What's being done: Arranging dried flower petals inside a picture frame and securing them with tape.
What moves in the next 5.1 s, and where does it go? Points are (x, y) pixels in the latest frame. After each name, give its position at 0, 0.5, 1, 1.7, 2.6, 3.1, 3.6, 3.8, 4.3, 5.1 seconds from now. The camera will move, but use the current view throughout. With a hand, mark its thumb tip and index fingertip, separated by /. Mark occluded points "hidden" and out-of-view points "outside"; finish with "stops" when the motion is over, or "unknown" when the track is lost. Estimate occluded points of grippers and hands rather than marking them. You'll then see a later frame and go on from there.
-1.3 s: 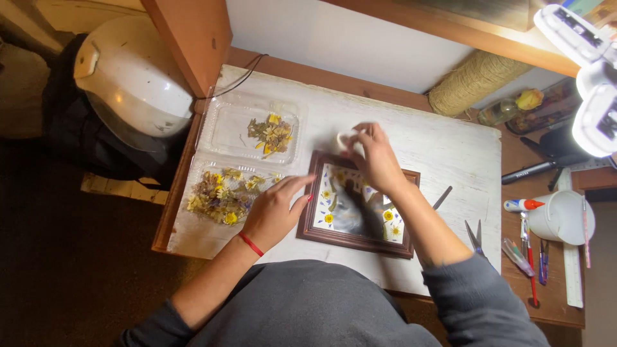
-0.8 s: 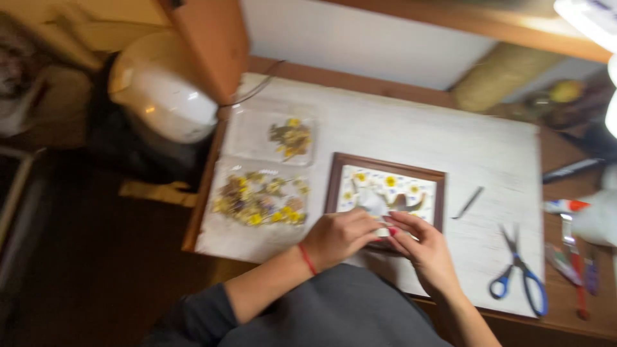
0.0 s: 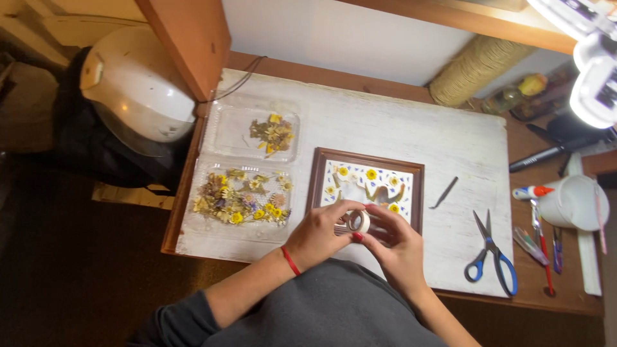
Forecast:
small white tape roll: (358, 222) (368, 230) (369, 238) (367, 233) (364, 226) (364, 234) stops
left hand: (361, 234)/(362, 213) (370, 245)/(378, 221) (365, 240)/(370, 242) (371, 245)/(372, 220) (368, 247)/(357, 238) (361, 248)/(358, 242) (364, 245)/(363, 239) (365, 246)/(363, 239) (363, 244)/(362, 238) (366, 250)/(360, 240)
right hand: (361, 235)/(368, 211) (377, 233)/(377, 212) (384, 244)/(381, 228) (375, 246)/(372, 229) (379, 241)/(378, 228) (376, 241)/(377, 237) (377, 242)/(379, 236) (378, 242)/(380, 235) (378, 240)/(379, 236) (375, 244)/(378, 235)

